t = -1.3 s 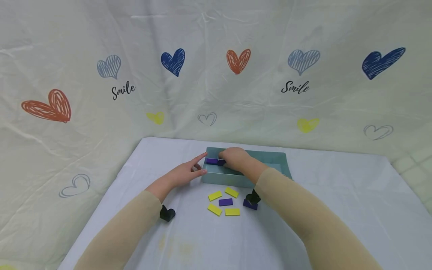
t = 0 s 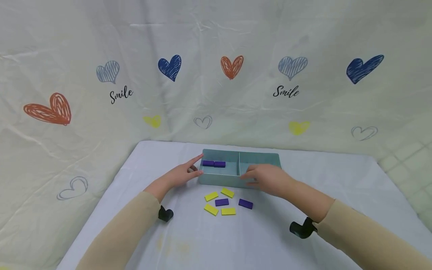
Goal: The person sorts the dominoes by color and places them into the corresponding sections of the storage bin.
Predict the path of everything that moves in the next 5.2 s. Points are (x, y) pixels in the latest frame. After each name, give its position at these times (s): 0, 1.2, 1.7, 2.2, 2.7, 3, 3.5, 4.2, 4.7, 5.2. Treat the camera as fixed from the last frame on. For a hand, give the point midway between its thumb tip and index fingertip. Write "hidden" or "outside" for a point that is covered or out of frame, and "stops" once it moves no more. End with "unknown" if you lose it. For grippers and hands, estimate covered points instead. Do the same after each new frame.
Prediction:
purple domino: (246, 203) (246, 203) (248, 196) (244, 173) (229, 163) (219, 162) (210, 162) stops
right hand: (250, 186) (251, 208) (255, 200) (251, 178) (235, 167) (226, 165) (218, 162) (213, 163) (213, 163) (219, 162)

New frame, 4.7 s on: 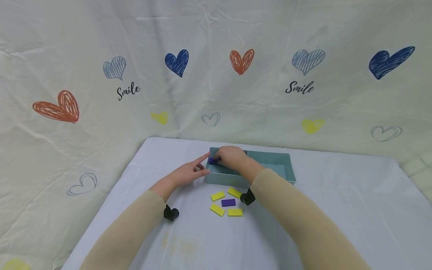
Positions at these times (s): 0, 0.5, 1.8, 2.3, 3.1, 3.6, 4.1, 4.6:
purple domino: (228, 202) (228, 202) (228, 202) (228, 202) (228, 203) (230, 199) (233, 179) (229, 165)
right hand: (221, 162) (227, 161) (243, 193) (235, 205) (234, 208) (236, 203) (239, 185) (235, 170)

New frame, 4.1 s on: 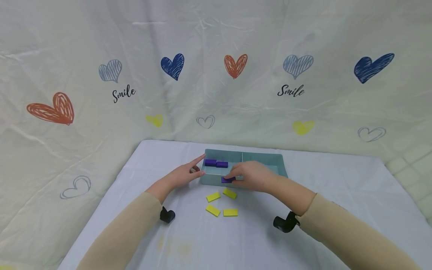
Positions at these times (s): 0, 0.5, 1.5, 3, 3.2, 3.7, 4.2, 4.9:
purple domino: (228, 179) (225, 165) (222, 163) stops
right hand: (234, 184) (230, 170) (228, 164) (231, 166) (235, 170) (243, 187) (244, 205) (236, 217)

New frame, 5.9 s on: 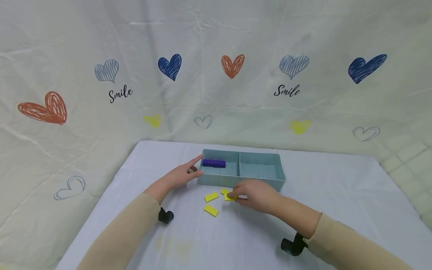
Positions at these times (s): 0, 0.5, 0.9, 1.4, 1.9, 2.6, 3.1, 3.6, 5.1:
yellow domino: (231, 197) (245, 175) (252, 166) (252, 166) (246, 168) stops
right hand: (238, 202) (252, 179) (259, 170) (258, 170) (253, 171) (250, 170) (252, 166) (256, 173) (237, 197)

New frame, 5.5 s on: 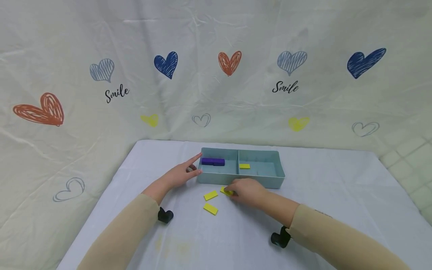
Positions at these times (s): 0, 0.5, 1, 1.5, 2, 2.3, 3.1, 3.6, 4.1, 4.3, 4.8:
yellow domino: (227, 191) (228, 193) (229, 188) (242, 176) (256, 163) (255, 164) stops
right hand: (234, 197) (234, 198) (237, 194) (250, 180) (265, 167) stops

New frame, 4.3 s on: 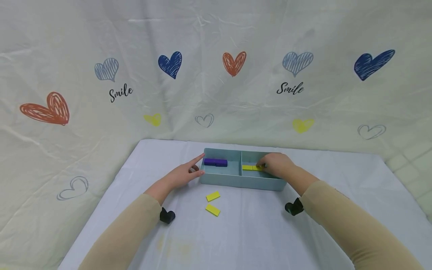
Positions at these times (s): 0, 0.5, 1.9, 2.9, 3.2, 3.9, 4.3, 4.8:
yellow domino: (213, 210) (213, 210) (213, 210) (213, 210) (213, 212) (214, 211) (217, 210) (223, 204)
right hand: (266, 170) (266, 169) (258, 190) (221, 206) (218, 212) (218, 214) (221, 213) (229, 207)

